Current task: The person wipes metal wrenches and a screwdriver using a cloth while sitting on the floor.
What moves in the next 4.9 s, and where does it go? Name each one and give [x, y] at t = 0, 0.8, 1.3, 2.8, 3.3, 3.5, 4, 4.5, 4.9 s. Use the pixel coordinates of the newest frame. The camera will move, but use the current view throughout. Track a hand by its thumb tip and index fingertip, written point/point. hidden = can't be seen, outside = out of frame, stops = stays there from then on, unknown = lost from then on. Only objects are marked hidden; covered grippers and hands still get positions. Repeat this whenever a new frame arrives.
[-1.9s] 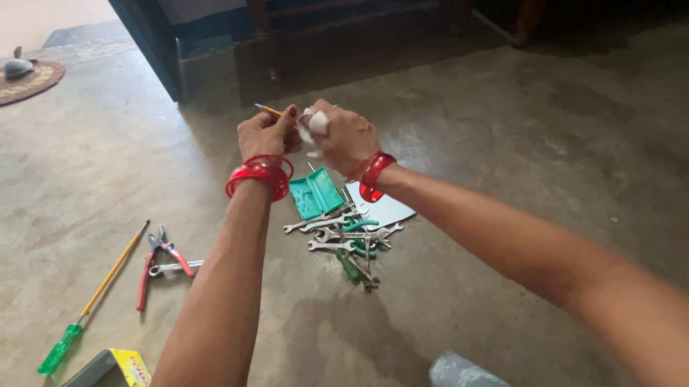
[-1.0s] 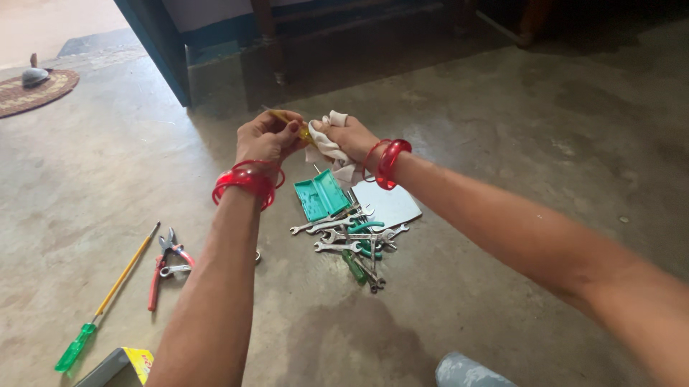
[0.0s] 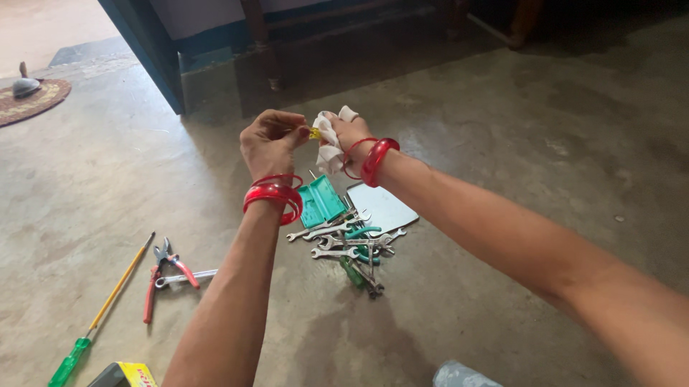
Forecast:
small yellow screwdriver: [313, 133] [309, 150] [299, 148] [300, 142] [297, 122] [297, 145] [301, 146] [285, 119] [298, 117]
white cloth: [328, 138] [318, 119] [311, 125] [316, 117] [307, 135] [311, 128] [312, 122] [296, 146] [306, 151]
left hand: [304, 128]/[300, 120] [302, 124]/[302, 135] [290, 119]/[302, 137] [291, 124]/[300, 131] [285, 129]/[294, 135] [284, 124]/[294, 141] [288, 124]/[296, 138] [266, 123]/[279, 140] [279, 121]/[281, 133]
right hand: [328, 112]/[325, 121] [311, 90]/[310, 100] [308, 102]/[309, 111] [311, 97]/[312, 105] [300, 119]/[303, 125] [307, 106]/[307, 113] [308, 104]/[307, 113] [288, 135]/[290, 136] [296, 133]/[297, 138]

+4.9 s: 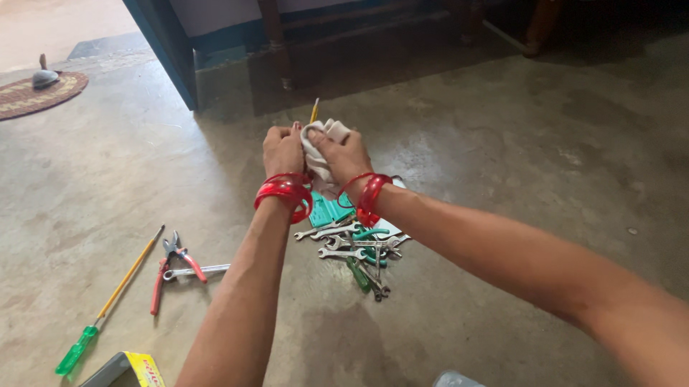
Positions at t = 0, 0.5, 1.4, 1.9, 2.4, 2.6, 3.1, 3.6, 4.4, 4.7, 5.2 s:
small yellow screwdriver: [313, 116] [286, 113] [293, 131] [284, 134] [250, 176] [263, 183] [256, 208] [250, 232] [293, 261] [274, 272] [247, 234]
white cloth: [320, 151] [317, 153] [330, 168] [321, 171] [301, 158] [306, 175] [272, 214] [267, 245] [283, 225] [264, 242] [257, 252]
left hand: [294, 120]/[296, 132] [292, 115]/[296, 115] [288, 118]/[294, 120] [276, 119]/[282, 117] [225, 160]/[244, 155] [243, 166]/[263, 160] [254, 213]/[261, 199] [234, 238]/[250, 220] [246, 237]/[287, 222] [208, 234]/[250, 234] [196, 241]/[249, 235]
right hand: [312, 132]/[312, 137] [303, 148]/[308, 146] [307, 130]/[299, 142] [306, 134]/[301, 146] [287, 143]/[281, 143] [313, 155]/[319, 147] [261, 222]/[259, 210] [263, 256]/[259, 239] [275, 227]/[269, 221] [257, 253]/[250, 242] [251, 267]/[242, 257]

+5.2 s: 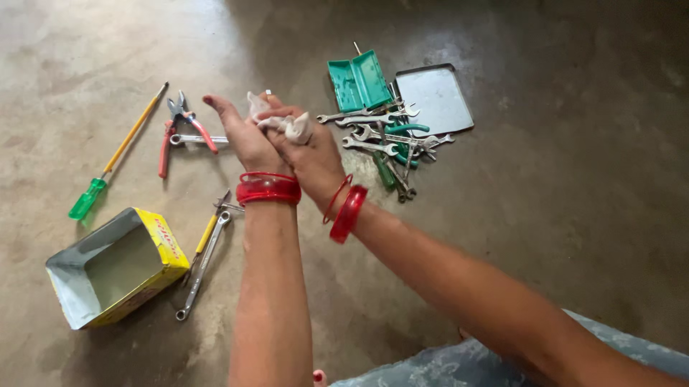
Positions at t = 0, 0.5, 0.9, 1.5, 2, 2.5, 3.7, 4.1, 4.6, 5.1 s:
small yellow screwdriver: [268, 97] [304, 146] [323, 141] [333, 100] [294, 119] hidden [310, 95] [285, 61] stops
white cloth: [281, 120] [304, 100] [319, 81] [368, 62] [305, 74] [300, 90] [313, 51] [299, 82] [305, 86] [309, 61]
left hand: [205, 95]/[270, 99] [250, 96]/[303, 85] [288, 90]/[323, 84] [325, 84]/[318, 60] [241, 67]/[291, 57] [209, 64]/[279, 42] [251, 44]/[323, 33] [234, 53]/[284, 37] [250, 49]/[288, 37] [275, 63]/[265, 34]
right hand: [272, 137]/[262, 123] [292, 110]/[289, 95] [304, 90]/[302, 75] [387, 32]/[386, 37] [277, 80]/[282, 59] [272, 100]/[273, 83] [300, 46]/[306, 40] [277, 85]/[288, 80] [288, 89]/[294, 85] [295, 64]/[299, 56]

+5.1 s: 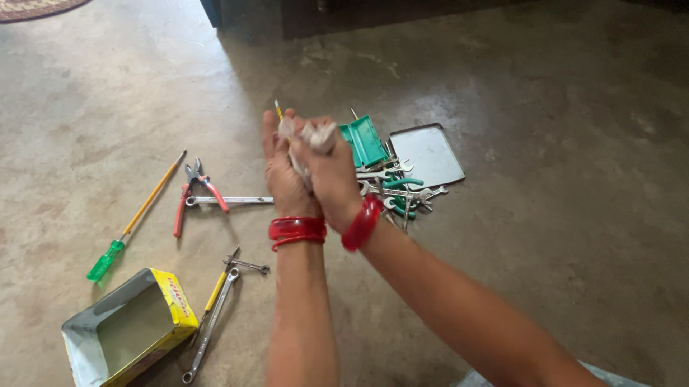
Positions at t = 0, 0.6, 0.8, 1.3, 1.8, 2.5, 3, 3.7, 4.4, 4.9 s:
small yellow screwdriver: [286, 133] [305, 135] [300, 129] [299, 122] [301, 106] [306, 80] [325, 59] [293, 16] [287, 81] [273, 75]
white cloth: [308, 137] [313, 142] [305, 148] [306, 147] [341, 62] [332, 82] [348, 53] [312, 59] [317, 99] [311, 97]
left hand: [279, 138]/[271, 115] [276, 127]/[306, 111] [271, 141]/[304, 129] [270, 134]/[296, 121] [319, 88]/[313, 113] [298, 83]/[302, 109] [327, 83]/[326, 88] [276, 53]/[281, 55] [284, 56]/[282, 72] [262, 44]/[260, 60]
right hand: [296, 139]/[300, 133] [300, 148]/[304, 139] [293, 155]/[300, 143] [291, 153]/[304, 137] [331, 50]/[329, 47] [322, 39]/[324, 55] outside/[337, 18] [282, 18]/[283, 38] [298, 117]/[313, 104] [297, 112]/[307, 97]

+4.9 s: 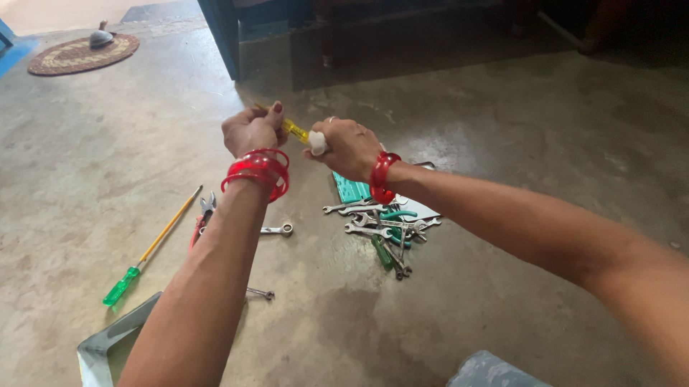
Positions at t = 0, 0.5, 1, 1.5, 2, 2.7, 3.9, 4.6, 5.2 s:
small yellow screwdriver: [291, 127] [292, 134] [292, 139] [283, 194] [260, 236] [228, 295] [228, 295] hidden hidden
white cloth: [318, 142] [316, 141] [319, 146] [304, 199] [276, 271] [296, 250] [355, 220] [342, 135] [345, 134]
silver open-ended wrench: [367, 230] [367, 230] [367, 230] [367, 230] [367, 230] [367, 230] [330, 219] [333, 194] [339, 148]
left hand: [280, 102]/[277, 114] [278, 113]/[281, 111] [296, 127]/[293, 132] [288, 187]/[286, 186] [262, 264]/[247, 263] [284, 258]/[270, 255] [337, 231]/[327, 210] [337, 160]/[338, 163] [338, 148]/[348, 153]
right hand: [306, 154]/[314, 142] [306, 156]/[314, 145] [309, 160]/[317, 157] [305, 215]/[302, 202] [284, 279]/[278, 274] [303, 255]/[297, 248] [360, 228]/[355, 217] [338, 138]/[342, 135] [345, 140]/[342, 131]

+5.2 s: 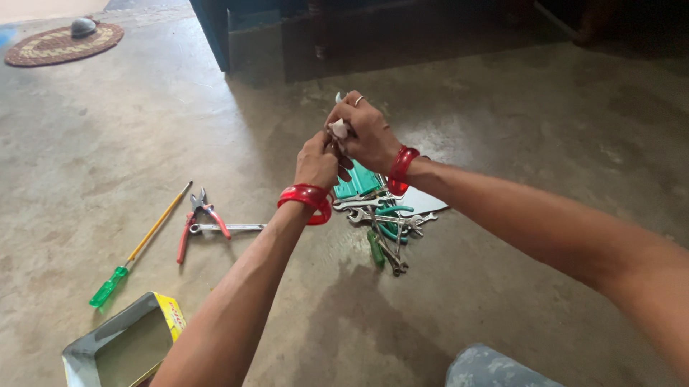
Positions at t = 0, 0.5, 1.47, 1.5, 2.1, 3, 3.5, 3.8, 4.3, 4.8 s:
white cloth: [339, 127] [346, 105] [337, 120] [335, 125] [352, 101] [342, 113] [336, 122] [337, 122] [337, 124] [350, 108]
silver open-ended wrench: [333, 142] [334, 131] hidden hidden [344, 119] [340, 123] [338, 130] [342, 130] [345, 128] [350, 122]
right hand: [339, 133]/[336, 125] [345, 109]/[340, 103] [339, 121]/[333, 113] [337, 128]/[330, 119] [350, 104]/[344, 98] [344, 118]/[335, 110] [336, 127]/[330, 119] [339, 127]/[333, 119] [338, 126]/[334, 118] [346, 113]/[342, 108]

